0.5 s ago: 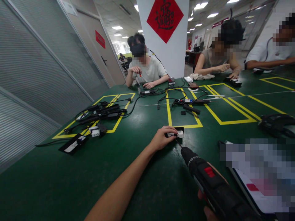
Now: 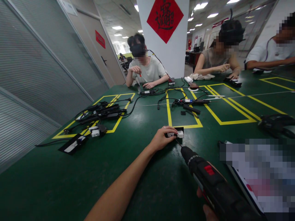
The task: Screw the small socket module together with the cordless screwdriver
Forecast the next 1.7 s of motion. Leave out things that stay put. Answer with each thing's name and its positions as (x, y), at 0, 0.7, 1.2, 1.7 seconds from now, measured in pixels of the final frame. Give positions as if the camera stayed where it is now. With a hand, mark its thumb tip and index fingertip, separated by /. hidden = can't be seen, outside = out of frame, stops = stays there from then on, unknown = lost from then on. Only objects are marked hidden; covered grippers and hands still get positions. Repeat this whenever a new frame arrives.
black and red cordless screwdriver: hidden (199, 173) (203, 174) (207, 174)
left hand: (176, 137)/(179, 134) (175, 133)/(177, 130) (176, 131)/(179, 130) (176, 132)/(177, 125)

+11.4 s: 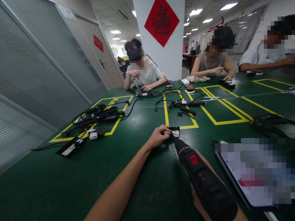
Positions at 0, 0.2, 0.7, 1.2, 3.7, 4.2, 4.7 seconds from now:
right hand: (202, 166)/(197, 153) (200, 172)/(197, 154) (197, 196)/(198, 154) (197, 185)/(197, 155) (196, 184)/(197, 154) unknown

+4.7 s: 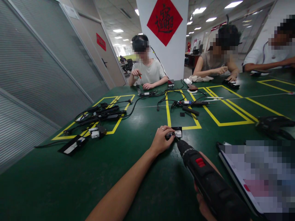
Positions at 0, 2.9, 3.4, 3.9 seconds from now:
black and red cordless screwdriver: (208, 177) (208, 178) (214, 184) (225, 189)
right hand: (198, 192)/(203, 155) (204, 195)/(202, 157) (205, 197)/(206, 160) (214, 204)/(211, 172)

